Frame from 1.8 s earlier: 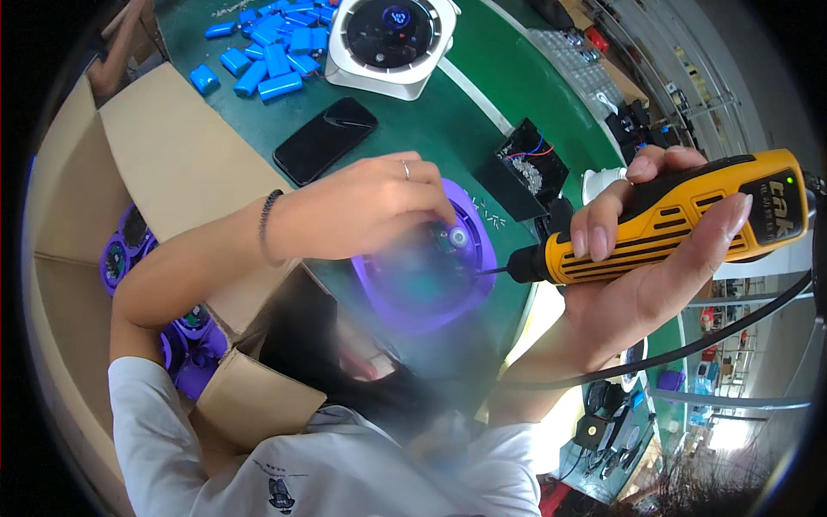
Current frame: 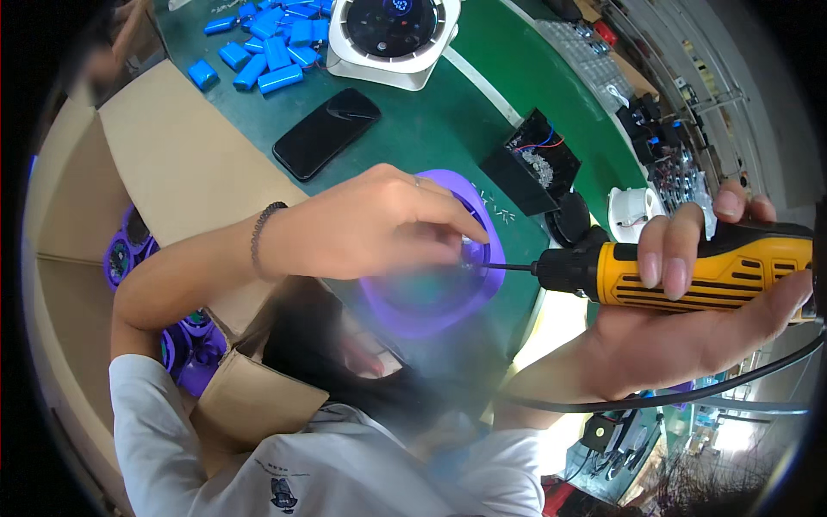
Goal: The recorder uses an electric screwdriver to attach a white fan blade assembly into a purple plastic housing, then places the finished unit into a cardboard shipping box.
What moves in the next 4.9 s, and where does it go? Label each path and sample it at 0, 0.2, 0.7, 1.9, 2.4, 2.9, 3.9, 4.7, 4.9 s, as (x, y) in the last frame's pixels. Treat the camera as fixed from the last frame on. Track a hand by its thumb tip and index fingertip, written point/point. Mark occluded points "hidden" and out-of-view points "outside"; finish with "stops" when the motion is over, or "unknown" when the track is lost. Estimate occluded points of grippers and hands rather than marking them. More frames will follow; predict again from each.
purple fan housing: (433, 258) (428, 258) (420, 256) (433, 243) (432, 256) (431, 263) (437, 242) (429, 260) (429, 260)
yellow electric screwdriver: (691, 269) (695, 280) (740, 324) (745, 294) (650, 366) (634, 371) stops
blue battery pack: hidden hidden hidden hidden hidden hidden (415, 293) (470, 245) (352, 38)
green circuit board: hidden hidden hidden (451, 239) (441, 245) (440, 253) (446, 175) (447, 215) (447, 226)
left hand: (449, 257)/(473, 240) (456, 272)/(476, 252) (513, 189)/(509, 181) (435, 263)/(451, 214) (452, 209)/(458, 203) (469, 228)/(465, 215) (470, 165)/(434, 163) (461, 278)/(494, 212) (361, 63)/(362, 28)
right hand: (804, 291)/(750, 190) (808, 324)/(774, 209) (794, 357)/(782, 289) (784, 290)/(753, 248) (626, 409)/(666, 313) (354, 477)/(395, 494) (484, 299)/(456, 309) (562, 233)/(552, 216) (514, 276)/(544, 252)

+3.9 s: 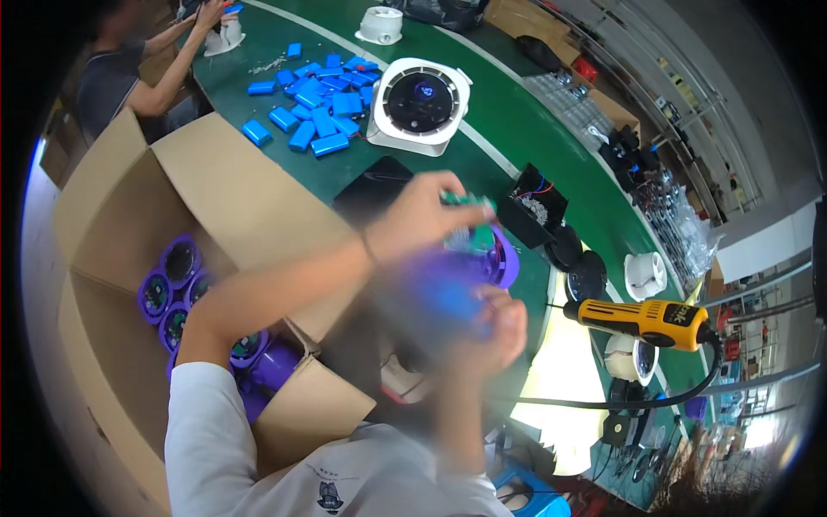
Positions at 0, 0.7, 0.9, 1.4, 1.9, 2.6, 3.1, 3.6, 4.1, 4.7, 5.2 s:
purple fan housing: (468, 269) (464, 281) (464, 281) (464, 281) (502, 234) (551, 155) (577, 181) stops
purple fan housing with white blades: hidden (183, 382) (183, 382) (183, 382) (183, 382) (183, 382) (183, 382) (199, 383) (162, 328) (447, 322) (443, 307)
yellow electric screwdriver: (640, 321) (640, 321) (640, 321) (640, 321) (640, 321) (640, 321) (640, 321) (557, 394) (638, 395) (658, 418) (671, 410)
blue battery pack: (455, 306) (494, 262) (392, 118) hidden hidden hidden hidden hidden hidden hidden hidden
green circuit board: (469, 222) (472, 250) (473, 258) (473, 258) (486, 209) (542, 125) (574, 150) stops
left hand: (486, 214)/(460, 215) (491, 283)/(506, 242) (401, 140)/(398, 109) (421, 234)/(420, 189) (452, 225)/(467, 205) (541, 143)/(526, 142) (308, 255)/(311, 241) (226, 403)/(195, 336) (180, 367)/(148, 282) (413, 380)/(417, 281) (404, 351)/(391, 317)
right hand: (505, 304)/(484, 316) (549, 247)/(542, 238) (523, 284)/(542, 267) (558, 333)/(573, 321) (562, 336)/(576, 327) (531, 326)/(538, 321) (523, 336)/(535, 324) (581, 378)/(593, 365) (623, 399)/(663, 373) (622, 404)/(657, 379) (612, 405)/(648, 381)

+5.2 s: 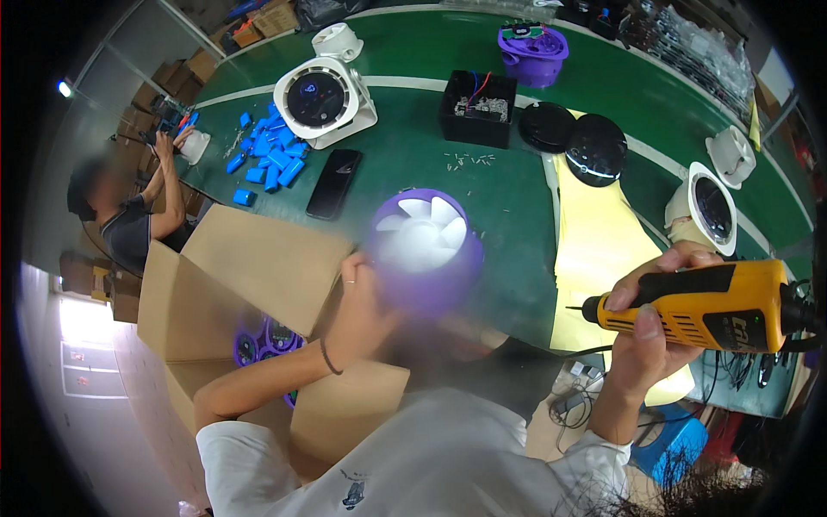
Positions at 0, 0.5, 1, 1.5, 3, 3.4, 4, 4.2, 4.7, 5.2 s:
purple fan housing with white blades: (424, 251) (467, 200) (435, 215) (441, 215) (435, 195) stops
yellow electric screwdriver: (691, 308) (704, 272) (628, 160) (514, 97) (549, 128) (548, 135) (546, 134) (543, 136) (539, 137) (528, 137)
left hand: (414, 308)/(378, 281) (461, 252)/(430, 185) (429, 255)/(436, 143) (442, 255)/(468, 176) (447, 232)/(461, 176) stops
right hand: (636, 307)/(695, 249) (650, 274)/(703, 203) (587, 150)/(612, 92) (459, 101)/(480, 49) (485, 48)/(471, 38) (482, 50)/(471, 39) (481, 52)/(462, 42) (482, 56)/(461, 46) (485, 60)/(460, 54) (447, 65)/(443, 64)

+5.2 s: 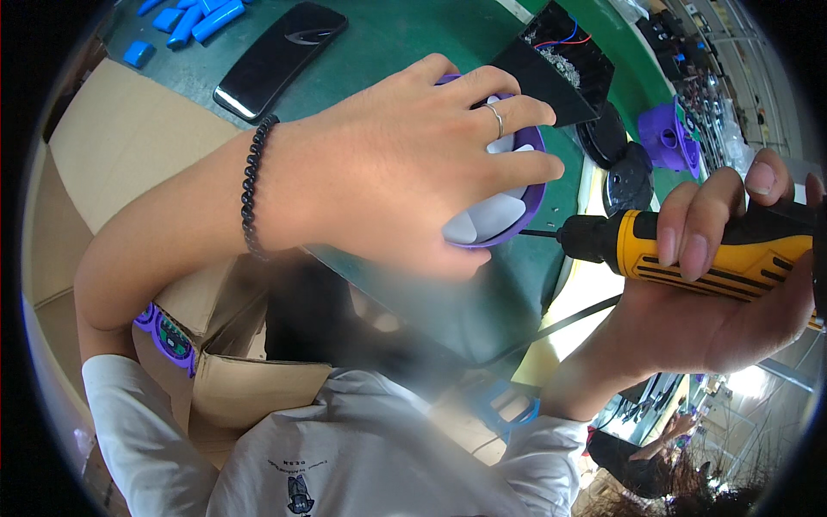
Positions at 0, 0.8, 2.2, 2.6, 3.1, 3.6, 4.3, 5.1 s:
purple fan housing with white blades: (485, 165) (487, 168) (482, 183) stops
yellow electric screwdriver: (704, 248) (704, 242) (715, 283) (709, 276) (739, 279) (734, 277) (721, 271) (721, 275)
left hand: (461, 228)/(547, 168) (460, 229)/(551, 172) (440, 237)/(558, 156) (442, 235)/(549, 152) (443, 237)/(545, 142) (449, 235)/(552, 139) unknown

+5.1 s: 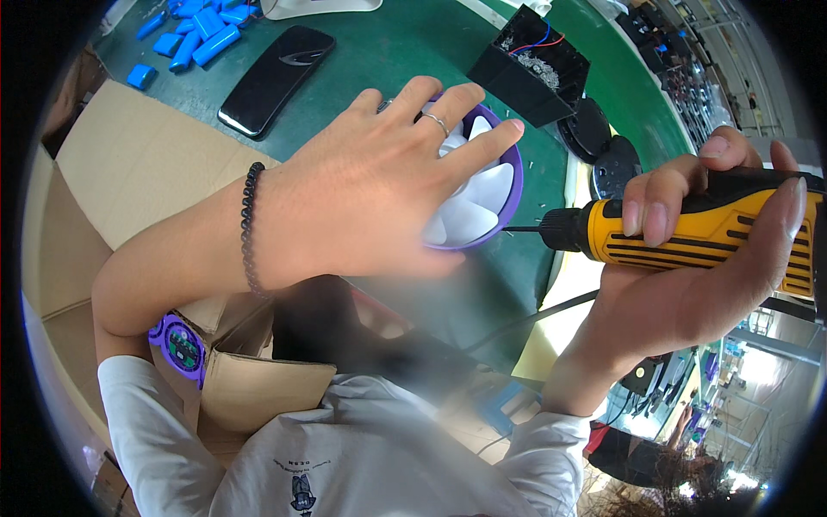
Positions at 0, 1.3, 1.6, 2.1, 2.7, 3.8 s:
purple fan housing with white blades: (456, 173) (456, 173) (456, 173) (455, 173) (446, 165) (440, 161)
yellow electric screwdriver: (691, 229) (685, 234) (685, 231) (701, 235) (706, 226) (663, 228)
left hand: (432, 227)/(515, 131) (432, 228)/(516, 130) (433, 228)/(515, 129) (432, 229)/(511, 129) (424, 238)/(496, 114) (412, 230)/(513, 140)
right hand: (790, 212)/(756, 134) (797, 226)/(761, 133) (795, 222)/(758, 132) (798, 222)/(766, 147) (777, 189)/(748, 159) (796, 248)/(754, 101)

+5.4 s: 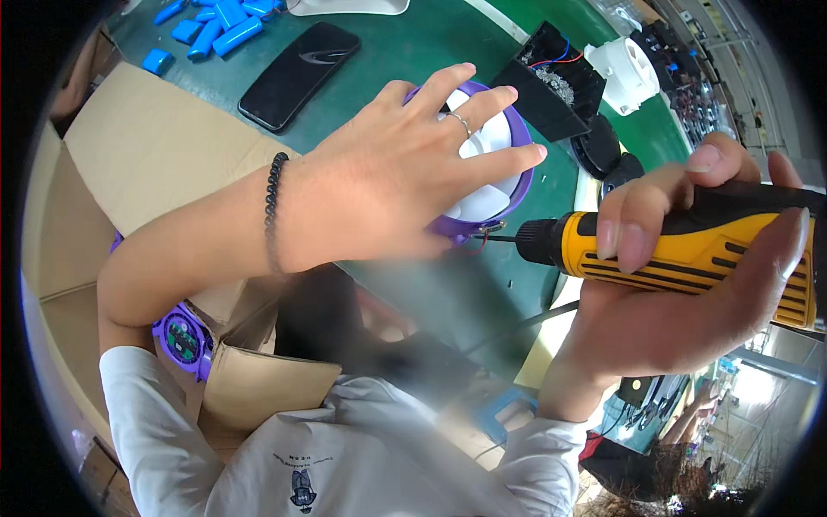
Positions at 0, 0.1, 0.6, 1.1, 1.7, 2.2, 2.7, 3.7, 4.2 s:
purple fan housing with white blades: (468, 162) (467, 162) (469, 162) (472, 162) (470, 161) (475, 160) (479, 160) (449, 158) (419, 175)
yellow electric screwdriver: (675, 249) (668, 248) (659, 249) (665, 255) (677, 253) (671, 246) (681, 247) (762, 242) (764, 252)
left hand: (452, 219)/(531, 155) (451, 220)/(531, 156) (442, 219)/(530, 160) (442, 221)/(533, 161) (441, 219)/(532, 159) (448, 222)/(535, 159) (449, 219)/(535, 157) (428, 76)/(458, 89) (377, 103)/(385, 147)
right hand: (801, 285)/(771, 142) (798, 263)/(759, 129) (793, 235)/(746, 127) (783, 180)/(735, 129) (797, 242)/(760, 150) (795, 224)/(735, 129) (798, 246)/(773, 167) (788, 209)/(773, 206) (798, 220)/(778, 209)

